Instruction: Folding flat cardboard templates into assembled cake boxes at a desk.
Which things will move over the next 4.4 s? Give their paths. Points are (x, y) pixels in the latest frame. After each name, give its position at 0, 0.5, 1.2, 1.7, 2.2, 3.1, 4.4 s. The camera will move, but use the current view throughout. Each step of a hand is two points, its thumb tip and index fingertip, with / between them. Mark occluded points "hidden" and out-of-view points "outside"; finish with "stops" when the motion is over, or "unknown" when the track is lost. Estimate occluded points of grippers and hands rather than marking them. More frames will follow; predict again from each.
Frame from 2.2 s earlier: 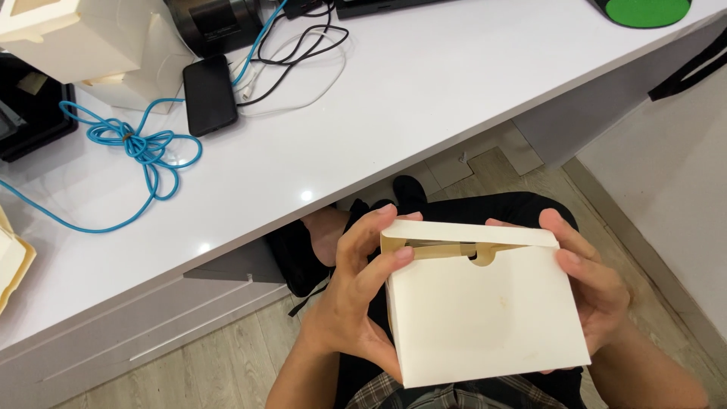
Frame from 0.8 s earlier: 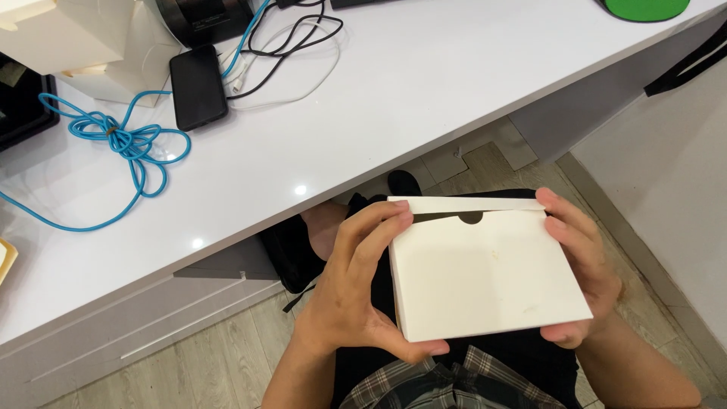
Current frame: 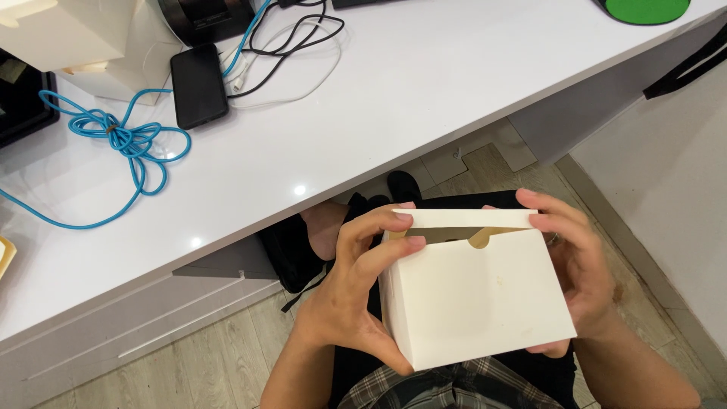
white cake box with window lid: (477, 289) (494, 296) (474, 274) (448, 280) (422, 305) (282, 71) (289, 56)
left hand: (418, 379)/(413, 242) (430, 380)/(416, 244) (443, 322)/(440, 246) (449, 336)/(451, 278) (436, 382)/(426, 319) (326, 248)/(307, 228) (298, 234)/(299, 236)
right hand: (536, 355)/(535, 220) (555, 367)/(554, 233) (517, 324)/(544, 246) (473, 313)/(491, 243) (459, 335)/(460, 281) (323, 102)/(301, 59) (333, 91)/(307, 35)

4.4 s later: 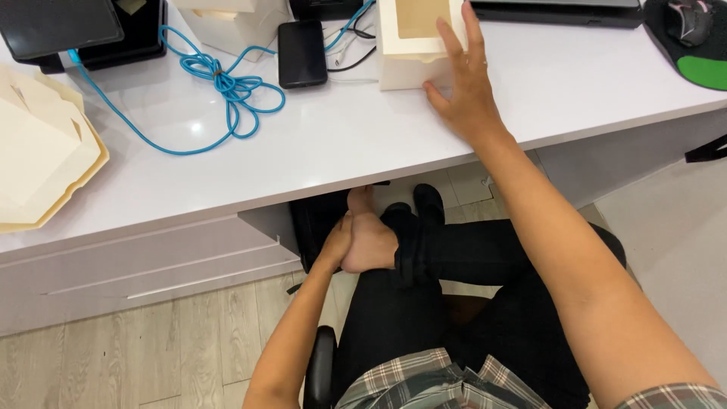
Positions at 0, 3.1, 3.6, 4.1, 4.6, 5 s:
white cake box with window lid: (420, 40) (393, 43) (405, 35) (405, 35) (374, 19) (379, 19)
white cardboard cake box template with window: hidden hidden (549, 133) (537, 162) (512, 173) (518, 165)
right hand: (431, 84)/(436, 27) (428, 103)/(429, 50) (720, 217)/(571, 170) (608, 239)/(575, 189) (592, 242)/(559, 197) (601, 231)/(566, 188)

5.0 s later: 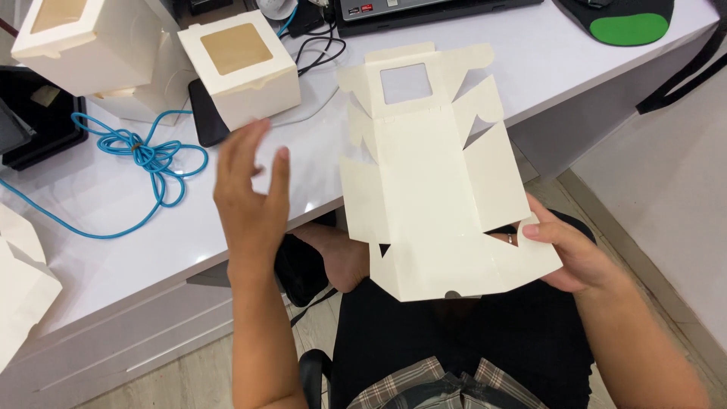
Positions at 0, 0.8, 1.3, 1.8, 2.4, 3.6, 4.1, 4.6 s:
white cardboard cake box template with window: (434, 176) (432, 169) (442, 180) (446, 166) (434, 180) (423, 196) (423, 201) (422, 206)
left hand: (278, 148)/(271, 126) (427, 272)/(377, 182) (383, 219)/(388, 237) (422, 225)/(433, 241) (422, 246)/(454, 237) (434, 262)/(468, 247) (427, 265)/(466, 242) (435, 272)/(476, 251)
right hand: (520, 230)/(488, 186) (484, 241)/(506, 157) (513, 238)/(516, 152) (521, 312)/(588, 264) (535, 254)/(530, 268) (501, 264)/(511, 262) (504, 269)/(522, 278) (505, 258)/(509, 281)

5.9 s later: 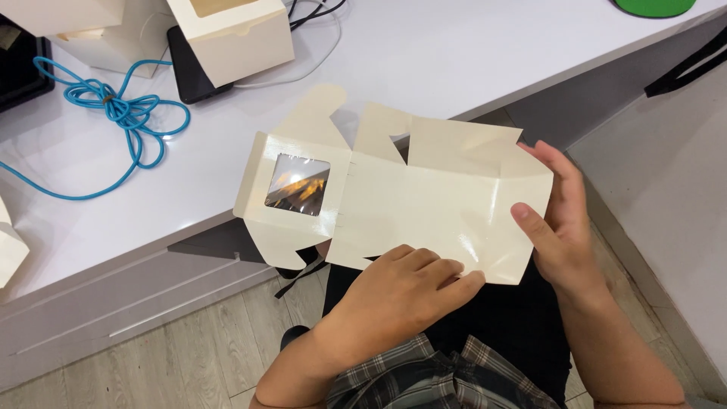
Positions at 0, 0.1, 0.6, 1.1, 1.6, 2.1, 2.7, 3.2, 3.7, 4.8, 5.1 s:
white cardboard cake box template with window: (403, 199) (395, 205) (385, 210) (380, 222) (347, 242) (326, 267) (361, 271) (386, 267) (386, 270) (349, 250) (403, 190)
left hand: (434, 276)/(466, 278) (429, 278)/(467, 281) (422, 280)/(456, 272) (428, 292)/(431, 285) (393, 303)/(420, 293) (346, 312)/(328, 276) (317, 238)/(341, 234) (338, 232)/(368, 237) (372, 231)/(394, 236) (435, 256)/(430, 276) (404, 270)/(403, 275)
right hand: (518, 207)/(539, 151) (513, 204)/(520, 153) (516, 188)/(505, 175) (528, 177)/(517, 173) (484, 194)/(474, 186) (447, 201)/(429, 195) (487, 227)/(473, 225) (503, 220)/(490, 213) (506, 237)/(467, 221) (445, 300)/(426, 222) (516, 223)/(501, 171)

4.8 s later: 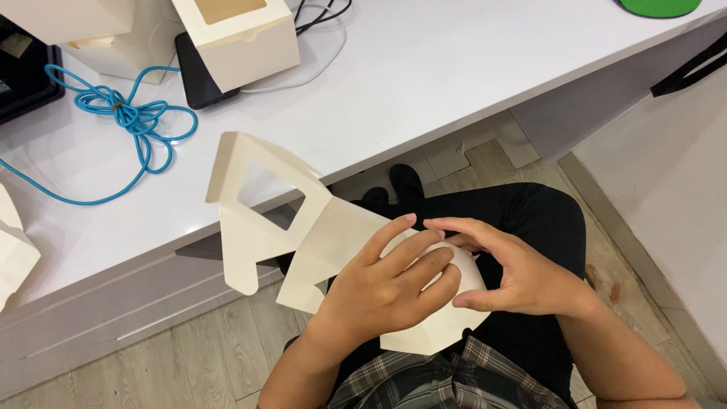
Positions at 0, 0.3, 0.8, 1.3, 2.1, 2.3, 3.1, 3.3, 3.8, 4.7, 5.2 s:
white cardboard cake box template with window: (358, 250) (412, 189) (437, 166) (428, 166) (416, 134) (430, 120) (444, 157) (449, 157) (415, 139) (465, 182) (465, 178)
left hand: (445, 256)/(440, 275) (415, 269)/(414, 274) (406, 218)/(360, 155) (415, 222)/(354, 151) (442, 238)/(401, 171) (428, 234)/(416, 173) (419, 225)/(414, 184) (419, 221)/(414, 211) (375, 206)/(373, 201) (465, 238)/(452, 208) (460, 235)/(436, 211)
right hand: (454, 299)/(434, 222) (526, 222)/(509, 170) (502, 218)/(494, 158) (500, 219)/(495, 159) (469, 234)/(474, 223) (504, 217)/(506, 213) (519, 231)/(508, 237) (498, 228)/(500, 229) (514, 213)/(511, 206) (500, 234)/(501, 233) (498, 240)/(493, 234)

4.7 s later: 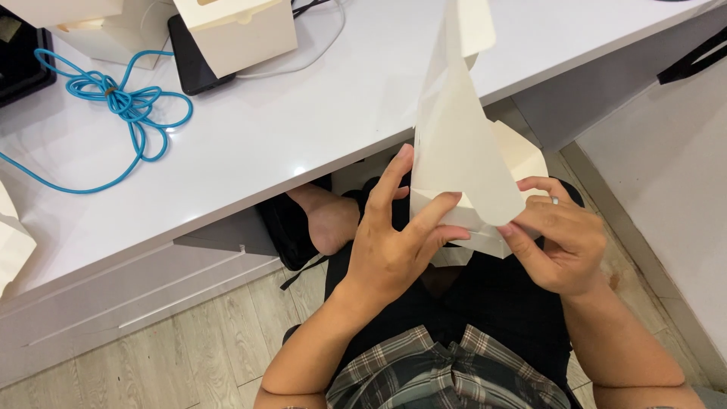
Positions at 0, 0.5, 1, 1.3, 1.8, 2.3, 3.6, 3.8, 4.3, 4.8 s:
white cardboard cake box template with window: (466, 170) (466, 166) (473, 167) (506, 167) (480, 171) (452, 151) (482, 142) (470, 149) (447, 189) (452, 190)
left hand: (465, 227)/(452, 196) (460, 224)/(436, 199) (466, 223)/(457, 205) (481, 222)/(477, 216) (460, 229)/(451, 219) (408, 233)/(391, 216) (449, 270)/(425, 200) (493, 294)/(474, 241) (442, 283)/(444, 260) (411, 275)/(425, 267)
right hand: (501, 223)/(501, 222) (498, 229)/(493, 223) (495, 225)/(488, 223) (518, 220)/(520, 242) (519, 233)/(518, 215) (564, 153)/(515, 125) (543, 194)/(490, 152) (527, 204)/(490, 158) (496, 218)/(516, 169) (492, 262)/(510, 193)

